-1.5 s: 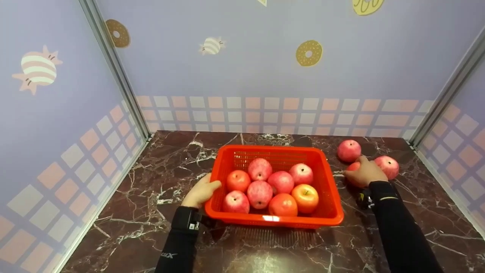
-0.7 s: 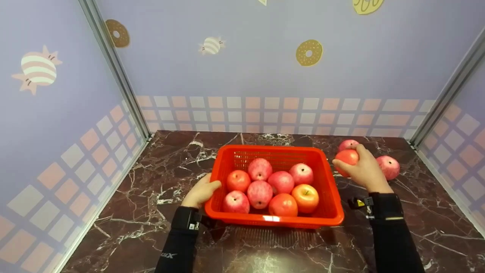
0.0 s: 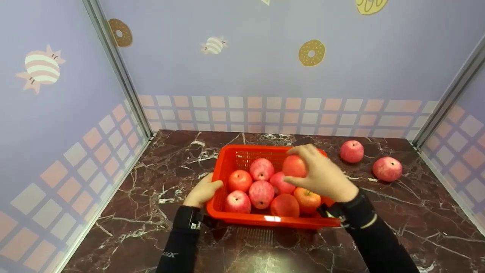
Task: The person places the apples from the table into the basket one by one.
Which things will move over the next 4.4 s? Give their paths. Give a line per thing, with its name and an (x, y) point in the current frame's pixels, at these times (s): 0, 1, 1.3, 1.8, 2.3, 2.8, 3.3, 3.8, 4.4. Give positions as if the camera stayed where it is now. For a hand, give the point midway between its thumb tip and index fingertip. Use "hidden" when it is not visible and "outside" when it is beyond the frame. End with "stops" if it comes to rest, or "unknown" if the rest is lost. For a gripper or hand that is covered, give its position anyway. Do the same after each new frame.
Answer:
orange-red apple: (295, 168) (260, 200) stops
right hand: (283, 164) (250, 199) (250, 198) (249, 197) (252, 195) (256, 191) (265, 180) (282, 163) (312, 146)

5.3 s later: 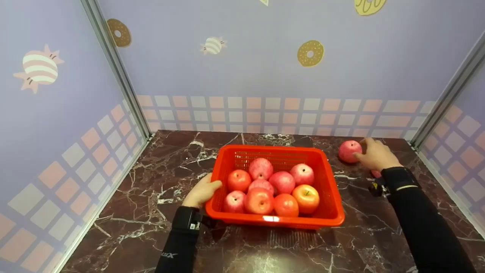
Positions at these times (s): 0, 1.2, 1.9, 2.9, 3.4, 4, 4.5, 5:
large mottled pink apple: (380, 171) (381, 173) (381, 173) (366, 152) (343, 138) (311, 139) (279, 149) (259, 164)
right hand: (353, 146) (371, 166) (372, 166) (354, 144) (332, 132) (300, 134) (267, 147) (249, 162)

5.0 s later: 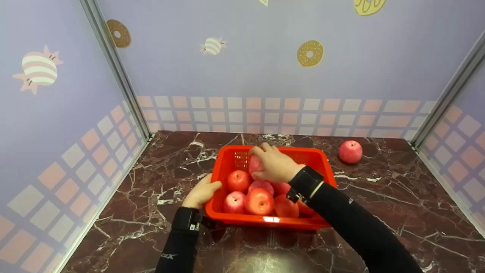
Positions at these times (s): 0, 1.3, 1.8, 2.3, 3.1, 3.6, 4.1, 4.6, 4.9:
large mottled pink apple: (259, 165) (250, 170) stops
right hand: (249, 162) (240, 167) (243, 166) (254, 159) (284, 145) (304, 139) (323, 138) (338, 142) (338, 142)

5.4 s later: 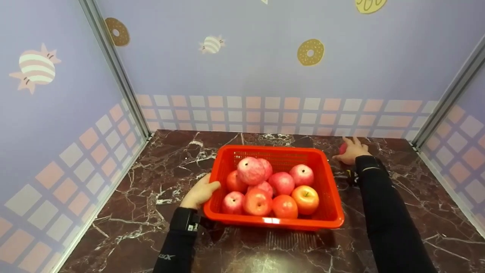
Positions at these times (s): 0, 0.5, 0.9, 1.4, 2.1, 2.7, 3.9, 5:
pink-red apple: (348, 151) (350, 156) (349, 161) (350, 162) (351, 157) (344, 146) (290, 154) (280, 161)
right hand: (336, 145) (339, 152) (342, 154) (341, 156) (341, 152) (334, 141) (281, 152) (271, 153)

